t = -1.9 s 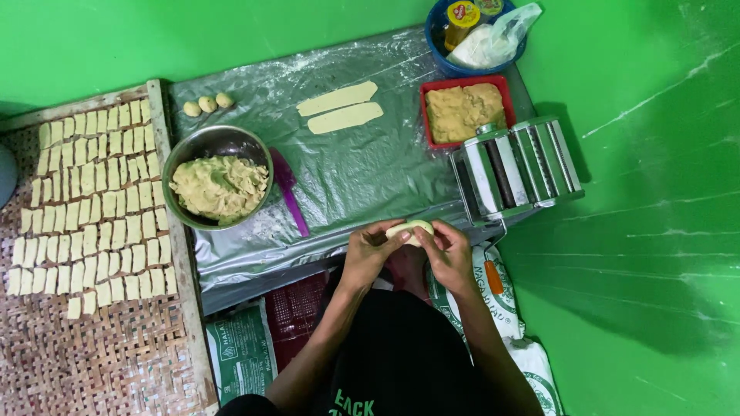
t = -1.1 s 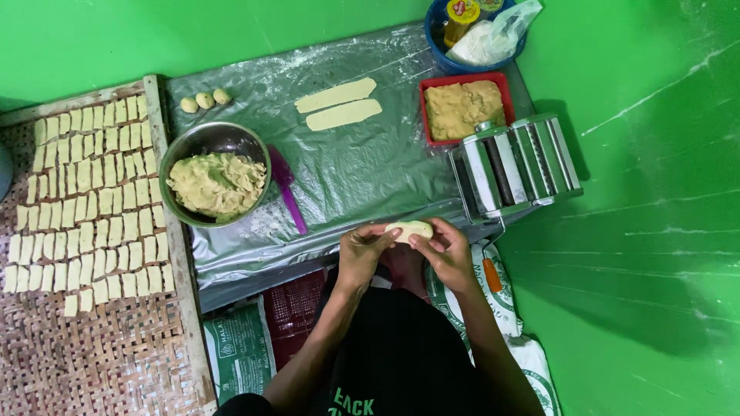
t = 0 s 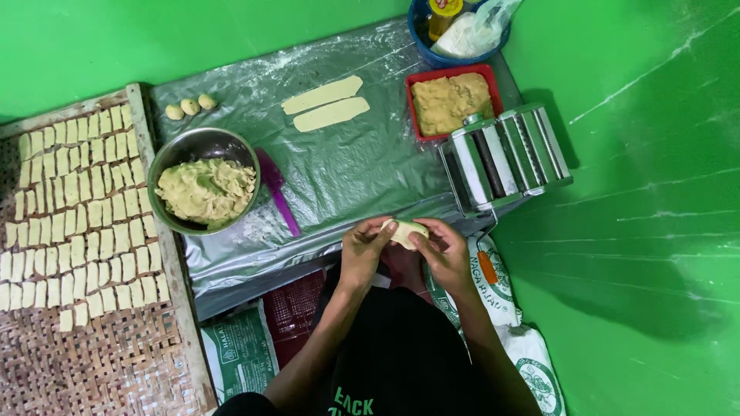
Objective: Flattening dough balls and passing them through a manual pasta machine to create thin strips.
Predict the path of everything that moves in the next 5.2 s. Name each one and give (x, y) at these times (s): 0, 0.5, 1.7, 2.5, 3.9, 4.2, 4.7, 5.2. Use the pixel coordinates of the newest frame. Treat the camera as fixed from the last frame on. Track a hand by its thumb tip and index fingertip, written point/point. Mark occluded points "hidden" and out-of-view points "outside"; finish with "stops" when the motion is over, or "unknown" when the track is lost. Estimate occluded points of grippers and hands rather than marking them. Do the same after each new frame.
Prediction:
pale dough piece: (408, 233) (404, 228) (415, 224) (404, 217) (401, 222) (401, 229) (394, 228) (403, 227)
left hand: (397, 224)/(393, 219) (410, 232)/(405, 226) (418, 224)/(409, 225) (400, 212)/(400, 205) (401, 221)/(399, 223) (412, 236)/(406, 234) (399, 237)/(392, 235) (402, 221)/(400, 229)
right hand: (413, 236)/(415, 223) (414, 236)/(416, 225) (417, 228)/(420, 222) (400, 223)/(413, 211) (387, 228)/(406, 201) (384, 228)/(393, 201) (379, 231)/(386, 204) (384, 223)/(389, 198)

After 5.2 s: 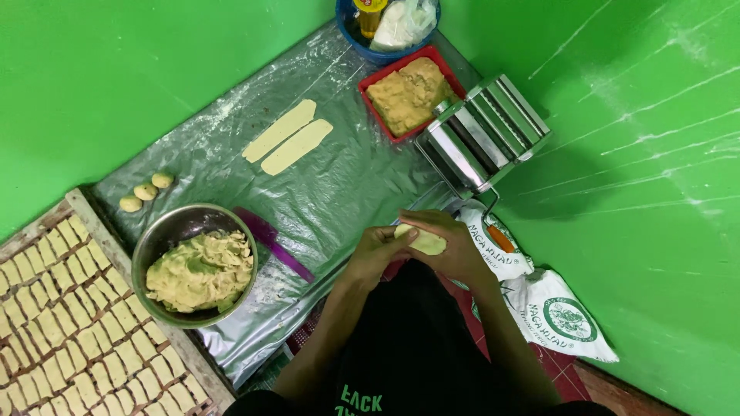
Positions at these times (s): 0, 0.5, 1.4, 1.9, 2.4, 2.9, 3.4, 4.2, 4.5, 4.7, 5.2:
pale dough piece: (422, 240) (426, 236) (480, 172) (479, 136) (474, 136) (476, 143) (476, 142) (453, 172) stops
pasta machine crank with orange grip: (501, 238) (501, 238) (501, 238) (501, 238) (514, 240) (477, 274) (531, 259) (543, 231) (514, 242) (494, 248) (471, 275)
left hand: (416, 232)/(416, 239) (428, 234)/(420, 234) (467, 180)/(459, 181) (472, 158)/(468, 130) (476, 152)/(461, 128) (475, 160)/(462, 136) (474, 159)/(466, 133) (428, 177)/(438, 179) (434, 184)/(442, 183) (432, 191)/(438, 190) (435, 181)/(435, 182)
right hand: (406, 247)/(402, 221) (413, 251)/(415, 208) (499, 165)/(497, 166) (473, 136)/(478, 132) (488, 227)/(493, 223) (459, 267)/(463, 276) (501, 254)/(511, 272) (521, 220)/(528, 229) (495, 231)/(497, 242) (477, 237)/(482, 255) (447, 277)/(461, 290)

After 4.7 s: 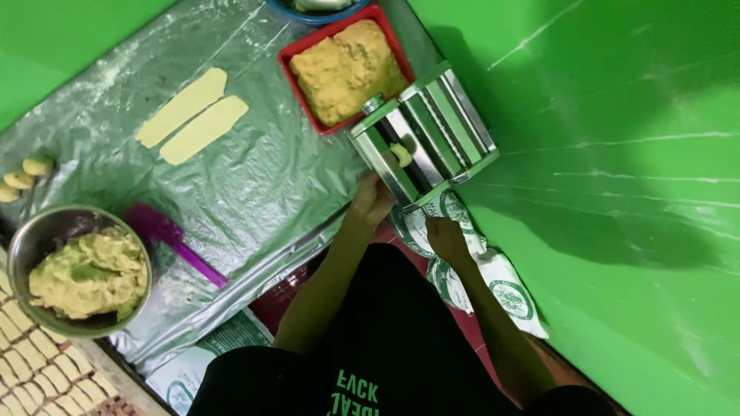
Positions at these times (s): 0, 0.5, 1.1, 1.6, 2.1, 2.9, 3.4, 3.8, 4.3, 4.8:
pale dough piece: (400, 154) (400, 154) (396, 148) (400, 156) (372, 171) (362, 177) (365, 179) (365, 179) (361, 183) (342, 195)
pasta machine crank with orange grip: (442, 235) (409, 270) (478, 263) (497, 222) (444, 234) (466, 277) (510, 224) (460, 226) (434, 279) (467, 282)
left hand: (381, 168)/(388, 167) (378, 165)/(379, 165) (371, 159)/(370, 168) (370, 168)/(373, 165) (369, 172)/(370, 167) (357, 183)/(356, 176) (356, 187)/(359, 182) (353, 188)/(354, 182) (344, 196)/(344, 189) (325, 203)/(328, 197)
right hand: (427, 220)/(431, 236) (386, 268)/(399, 281) (448, 257)/(467, 273) (479, 209)/(485, 220) (429, 223)/(431, 235) (437, 267)/(458, 285) (487, 210)/(491, 222) (445, 221)/(447, 219) (402, 274)/(424, 284) (439, 272)/(446, 280)

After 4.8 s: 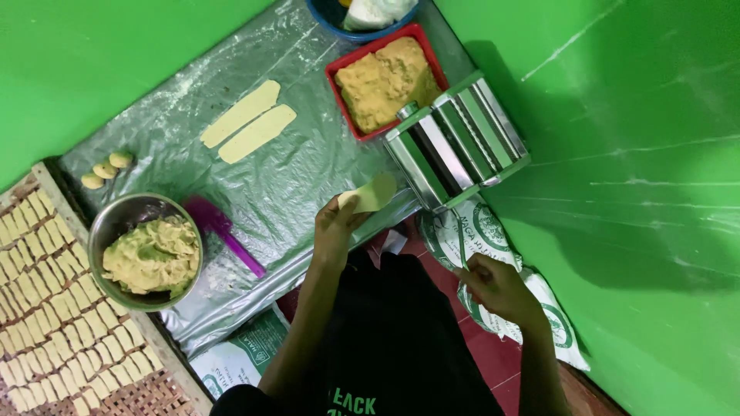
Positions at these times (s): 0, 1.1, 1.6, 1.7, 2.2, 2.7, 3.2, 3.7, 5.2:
pale dough piece: (369, 194) (293, 191) (282, 159) (284, 157) (278, 156) (257, 179) stops
left hand: (354, 200)/(356, 195) (240, 202)/(251, 199) (247, 177)/(250, 179) (250, 175)/(251, 177) (239, 182)/(237, 178) (283, 219)/(281, 211) (277, 237)/(275, 229) (282, 235)/(279, 228) (177, 283)/(173, 275)
right hand: (460, 271)/(467, 280) (344, 164)/(342, 160) (310, 128)/(311, 122) (311, 126)/(311, 121) (311, 127)/(311, 117) (312, 196)/(311, 189) (316, 200)/(314, 195) (316, 202)/(314, 198) (134, 181)/(114, 163)

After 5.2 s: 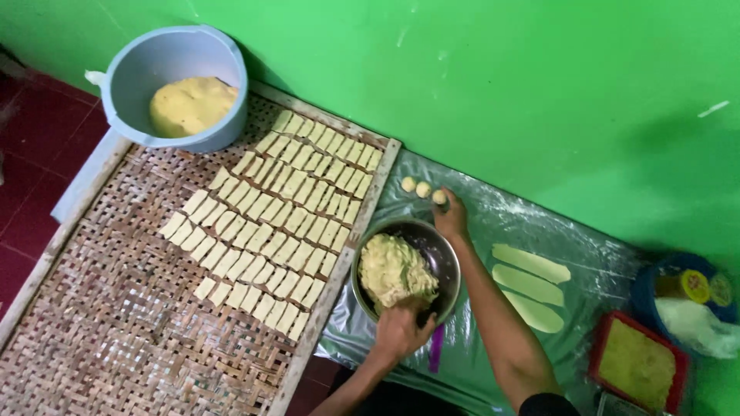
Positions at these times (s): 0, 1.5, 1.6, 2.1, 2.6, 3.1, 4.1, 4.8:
pale dough piece: (439, 198) outside outside outside outside outside outside outside
left hand: (430, 318)/(425, 305) outside outside outside outside outside outside outside
right hand: (434, 206)/(442, 187) outside outside outside outside outside outside outside

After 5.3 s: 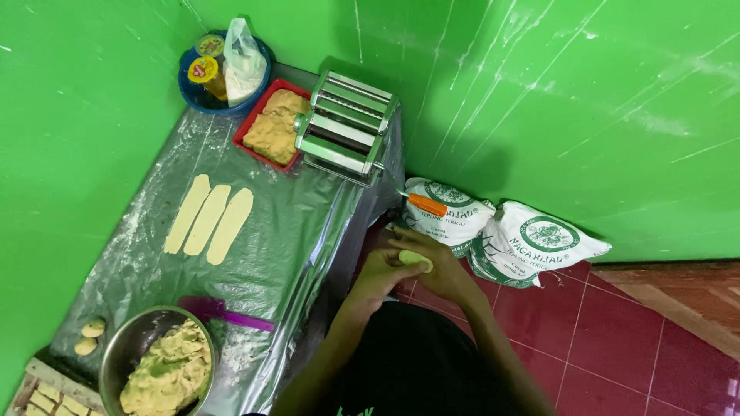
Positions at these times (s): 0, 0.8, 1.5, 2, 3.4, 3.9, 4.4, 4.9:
pale dough piece: (415, 260) (406, 264) (398, 244) (362, 192) (355, 156) (353, 163) (359, 172) (364, 178)
left hand: (427, 267)/(421, 262) (427, 272)/(419, 271) (407, 243)/(410, 245) (367, 195)/(368, 197) (356, 163)/(355, 162) (353, 163)/(355, 166) (366, 177)/(365, 179) (373, 183)/(371, 182)
right hand: (402, 262)/(392, 239) (397, 271)/(385, 250) (387, 267)/(392, 216) (360, 199)/(352, 179) (353, 156)/(352, 144) (345, 173)/(334, 143) (353, 181)/(339, 153) (356, 186)/(338, 162)

